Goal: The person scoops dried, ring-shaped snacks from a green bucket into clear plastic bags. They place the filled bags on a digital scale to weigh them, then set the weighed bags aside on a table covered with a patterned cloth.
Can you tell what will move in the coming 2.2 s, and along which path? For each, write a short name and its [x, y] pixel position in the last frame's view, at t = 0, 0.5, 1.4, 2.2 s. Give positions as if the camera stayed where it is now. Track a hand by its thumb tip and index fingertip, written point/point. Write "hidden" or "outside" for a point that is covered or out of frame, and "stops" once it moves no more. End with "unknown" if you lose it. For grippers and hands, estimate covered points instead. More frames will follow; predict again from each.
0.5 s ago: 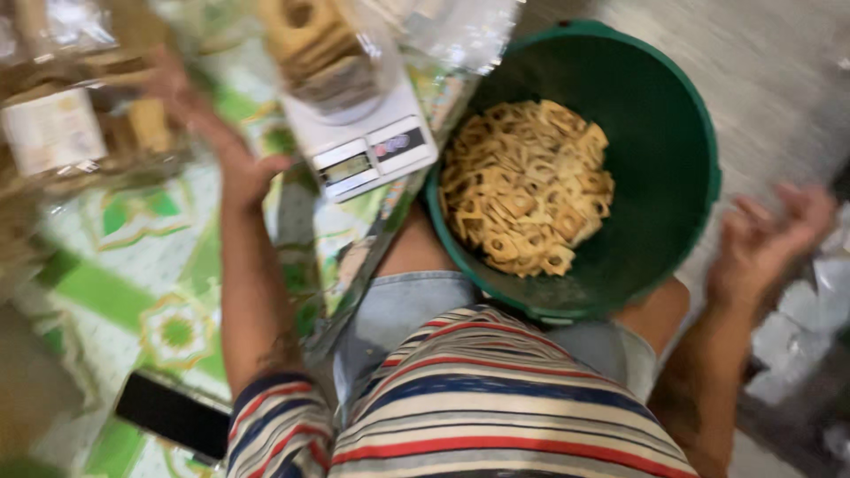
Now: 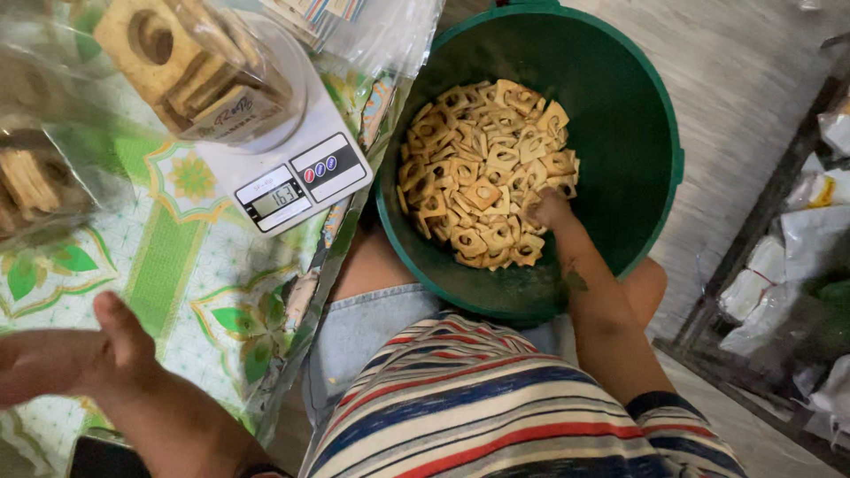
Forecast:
left hand: [107, 307]/outside [139, 291]/[3, 346] [160, 282]/[31, 319] [328, 267]/[298, 229]
right hand: [517, 205]/[534, 181] [530, 178]/[538, 176] [498, 260]/[498, 255] [510, 199]/[514, 178]

